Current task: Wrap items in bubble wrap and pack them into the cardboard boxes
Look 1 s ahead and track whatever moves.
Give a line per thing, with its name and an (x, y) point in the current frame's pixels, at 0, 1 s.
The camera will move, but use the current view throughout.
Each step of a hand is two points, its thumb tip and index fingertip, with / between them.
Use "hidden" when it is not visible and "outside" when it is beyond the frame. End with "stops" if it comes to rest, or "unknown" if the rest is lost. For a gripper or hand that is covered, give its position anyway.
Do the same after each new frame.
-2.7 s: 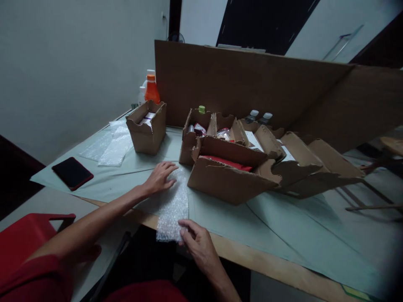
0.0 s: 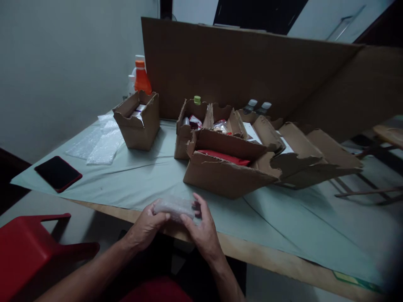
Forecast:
clear bubble wrap sheet: (176, 208) (264, 157)
left hand: (172, 215)/(171, 208) (198, 177)/(205, 173)
right hand: (183, 214)/(190, 196) (286, 166)/(283, 158)

